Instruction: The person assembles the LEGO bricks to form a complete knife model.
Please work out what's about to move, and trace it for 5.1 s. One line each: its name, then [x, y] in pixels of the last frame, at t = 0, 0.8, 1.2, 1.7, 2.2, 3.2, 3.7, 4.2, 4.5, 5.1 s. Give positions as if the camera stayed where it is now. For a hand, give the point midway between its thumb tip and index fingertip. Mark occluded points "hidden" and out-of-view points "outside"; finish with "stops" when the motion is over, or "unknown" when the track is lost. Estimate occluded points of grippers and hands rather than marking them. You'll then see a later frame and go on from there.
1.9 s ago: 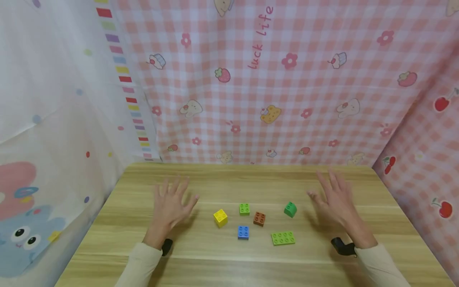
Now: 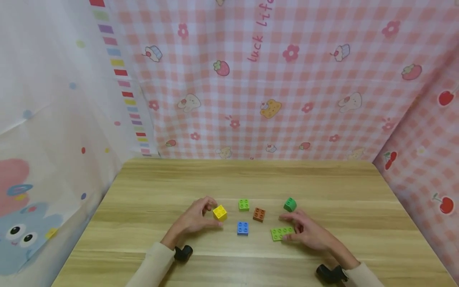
long lime green plate: [283, 234] [283, 233] [283, 231] [277, 219] [267, 199] [233, 196] [221, 205] [220, 208] stops
right hand: [278, 224] [276, 230] [276, 228] [271, 217] [262, 198] [230, 196] [221, 203] [218, 207] stops

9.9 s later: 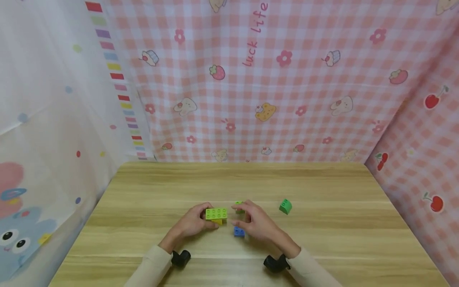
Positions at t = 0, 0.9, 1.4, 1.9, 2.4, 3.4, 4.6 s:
blue square brick: [239, 231] [239, 230] [239, 229] [239, 230] [236, 228] [224, 206] [216, 211]
right hand: [231, 212] [235, 224] [235, 226] [235, 226] [233, 223] [220, 203] [213, 208]

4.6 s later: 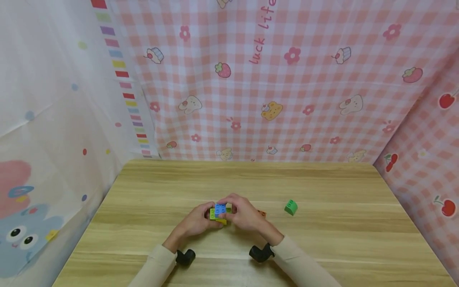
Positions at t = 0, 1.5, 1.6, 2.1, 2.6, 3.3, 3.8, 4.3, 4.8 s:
right hand: [218, 207] [219, 209] [219, 208] [218, 209] [218, 209] [242, 200] [253, 202] [256, 205] [256, 210]

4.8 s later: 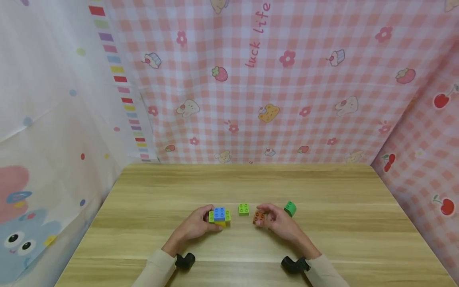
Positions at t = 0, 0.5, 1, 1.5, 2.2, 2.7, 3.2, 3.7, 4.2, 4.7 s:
brown square brick: [259, 218] [260, 219] [259, 219] [258, 213] [243, 201] [231, 202] [223, 205] [219, 207] stops
right hand: [255, 212] [254, 215] [255, 214] [253, 210] [240, 198] [229, 199] [221, 202] [217, 205] stops

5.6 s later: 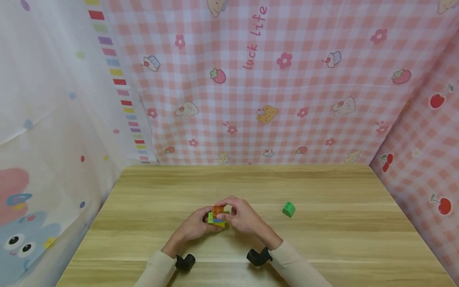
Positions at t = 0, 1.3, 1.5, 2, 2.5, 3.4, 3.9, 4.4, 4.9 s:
right hand: [216, 208] [216, 209] [217, 208] [230, 195] [237, 193] [240, 202] stops

